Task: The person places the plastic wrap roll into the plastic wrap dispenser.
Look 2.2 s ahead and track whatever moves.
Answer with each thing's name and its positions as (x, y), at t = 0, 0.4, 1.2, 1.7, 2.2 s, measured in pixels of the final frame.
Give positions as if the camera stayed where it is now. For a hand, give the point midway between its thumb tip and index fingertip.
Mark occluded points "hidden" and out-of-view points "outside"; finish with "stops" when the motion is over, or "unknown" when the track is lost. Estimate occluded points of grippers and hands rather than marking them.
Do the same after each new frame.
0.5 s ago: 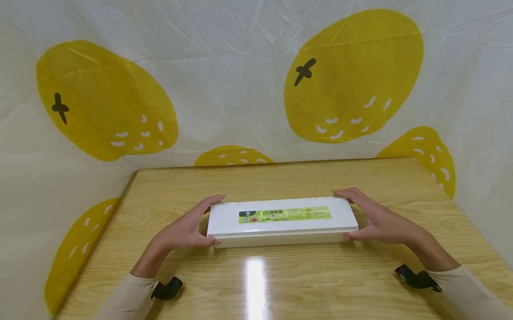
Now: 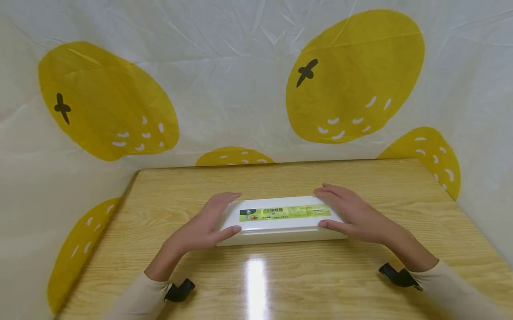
left hand: (245, 213) (252, 208) (265, 210) stops
right hand: (324, 210) (312, 208) (302, 207) stops

